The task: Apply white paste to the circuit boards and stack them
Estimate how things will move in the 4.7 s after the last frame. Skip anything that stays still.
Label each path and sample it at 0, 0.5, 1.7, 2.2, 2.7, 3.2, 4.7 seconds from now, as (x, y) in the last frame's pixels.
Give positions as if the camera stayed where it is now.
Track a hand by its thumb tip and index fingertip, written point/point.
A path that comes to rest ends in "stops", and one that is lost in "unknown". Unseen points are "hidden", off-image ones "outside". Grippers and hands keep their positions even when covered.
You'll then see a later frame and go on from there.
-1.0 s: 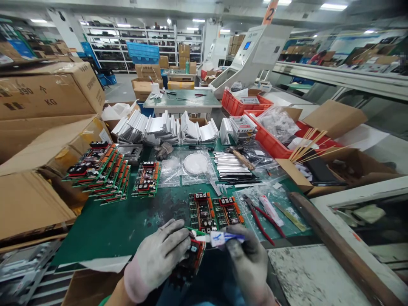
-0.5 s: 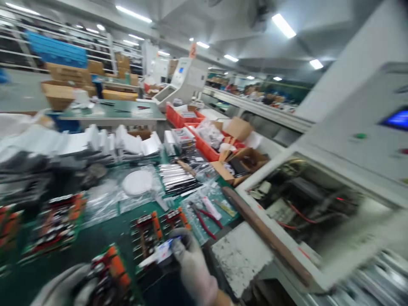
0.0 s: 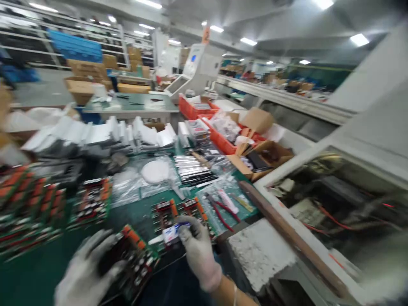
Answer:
green circuit board with orange connectors: (136, 278) (133, 273) (134, 273) (134, 268) (134, 268) (131, 268) (126, 280)
white and blue paste tube: (171, 233) (141, 261) (146, 257) (144, 256) (155, 252) (172, 266) (140, 272)
right hand: (179, 231)/(173, 224) (147, 261)/(137, 259) (149, 255)/(145, 254) (149, 250)/(144, 252) (160, 248)/(154, 246) (180, 265)/(174, 261) (147, 275)/(135, 278)

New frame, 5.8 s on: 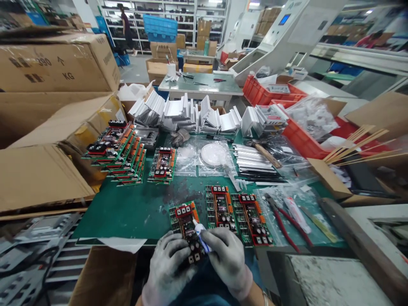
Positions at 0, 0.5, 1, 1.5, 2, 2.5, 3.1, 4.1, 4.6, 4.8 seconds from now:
green circuit board with orange connectors: (187, 231) (187, 231) (188, 231) (167, 173) (161, 159) stops
green circuit board with orange connectors: (221, 208) (221, 208) (221, 208) (221, 208) (221, 208) (218, 230) (230, 227) (229, 257) (231, 261) (230, 261)
white and blue paste tube: (201, 233) (199, 230) (206, 234) (244, 241) hidden hidden (234, 250) (258, 238) (253, 248) (250, 247)
left hand: (194, 259)/(193, 252) (194, 257)/(192, 252) (194, 256)/(193, 252) (160, 198)/(159, 192) (203, 210)/(199, 199) (224, 258)/(215, 241) (247, 267)/(246, 251) (215, 241)/(223, 236) (218, 250)/(222, 245) (215, 245)/(224, 241)
right hand: (216, 241)/(202, 237) (212, 239)/(198, 233) (211, 236)/(205, 231) (251, 239)/(246, 237) unknown

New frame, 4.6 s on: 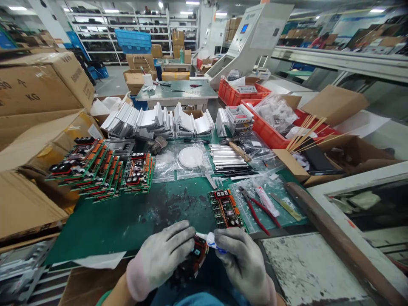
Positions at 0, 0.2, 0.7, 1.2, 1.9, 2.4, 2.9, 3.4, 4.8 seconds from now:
green circuit board with orange connectors: (193, 257) (191, 257) (187, 244) (181, 243) (180, 243) (183, 243) (182, 242) (183, 240) (182, 235)
white and blue paste tube: (212, 241) (212, 240) (208, 233) (185, 229) (184, 229) (189, 230) (185, 229) (200, 231) (216, 243)
left hand: (187, 249)/(193, 244) (184, 246)/(193, 241) (176, 228)/(177, 221) (170, 222)/(169, 217) (170, 225)/(169, 216) (182, 247)/(181, 223) (183, 245)/(178, 224) (185, 255)/(180, 225) (185, 260)/(185, 254)
right hand: (223, 251)/(214, 242) (222, 246)/(215, 241) (210, 237)/(207, 228) (194, 234)/(182, 229) (192, 233)/(182, 229) (192, 233)/(187, 228) (187, 230)/(184, 228) (202, 235)/(200, 229) (218, 246)/(215, 240)

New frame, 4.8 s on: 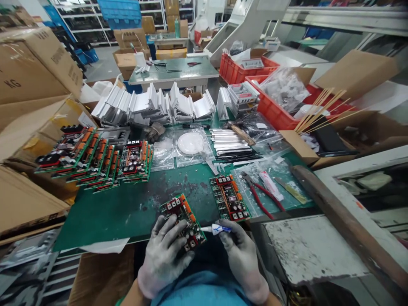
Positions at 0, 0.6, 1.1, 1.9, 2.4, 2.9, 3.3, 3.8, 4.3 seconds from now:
green circuit board with orange connectors: (183, 222) (180, 219) (179, 222) (156, 196) (127, 155) stops
green circuit board with orange connectors: (229, 198) (229, 198) (229, 198) (229, 198) (229, 198) (226, 196) (191, 228) (190, 237) (192, 246)
white and blue paste tube: (217, 229) (207, 238) (206, 235) hidden hidden hidden (232, 218) (216, 211) (208, 229)
left hand: (187, 245)/(186, 240) (179, 245)/(178, 237) (181, 245)/(175, 238) (149, 218)/(150, 212) (156, 186)/(153, 177) (231, 220)/(225, 216) (193, 256)/(186, 245) (184, 218)/(190, 213) (184, 240)/(192, 236)
right hand: (219, 231)/(217, 226) (212, 239)/(206, 236) (211, 224)/(201, 225) unknown

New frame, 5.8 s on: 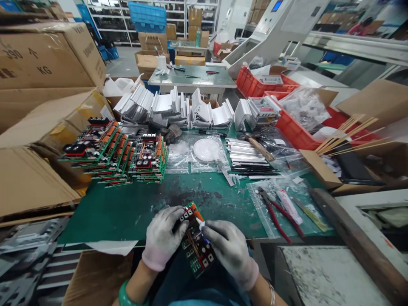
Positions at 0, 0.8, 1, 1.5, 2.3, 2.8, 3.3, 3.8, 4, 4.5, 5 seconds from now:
green circuit board with orange connectors: (195, 240) (196, 241) (198, 243) (199, 242) (199, 242) (202, 237) (202, 236) (203, 225) (203, 225) (206, 223) (202, 224)
white and blue paste tube: (203, 227) (203, 229) (212, 229) (207, 229) (207, 229) (220, 236) (215, 235) (234, 241) (234, 247) (227, 250) (233, 250)
left hand: (186, 220)/(184, 213) (186, 220)/(184, 212) (191, 233)/(187, 214) (198, 247)/(196, 221) (198, 245)/(194, 220) (210, 280)/(203, 229) (211, 276)/(200, 233) (193, 249)/(200, 224) (197, 257)/(201, 224) (195, 248)/(195, 241) (196, 254)/(194, 243)
right hand: (213, 234)/(203, 230) (210, 235)/(201, 231) (215, 231)/(210, 226) (212, 231)/(205, 228) (211, 230)/(205, 226) (225, 238)/(218, 233) (222, 236)/(215, 233) (233, 242)/(231, 229) (234, 248)/(229, 241) (229, 251)/(226, 248) (239, 245)/(227, 243)

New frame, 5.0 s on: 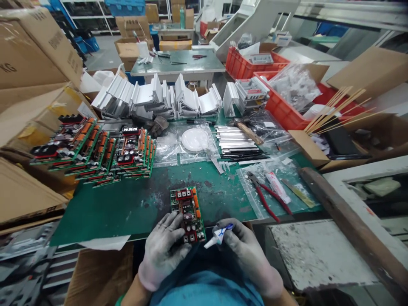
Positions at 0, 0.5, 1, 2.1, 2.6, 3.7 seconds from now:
white and blue paste tube: (219, 235) (211, 229) (250, 193) (248, 195) stops
thin yellow-green blade: (300, 194) (300, 194) (300, 194) hidden (218, 208) (201, 204)
right hand: (224, 230)/(215, 229) (220, 221)/(214, 215) (263, 186)/(261, 186) unknown

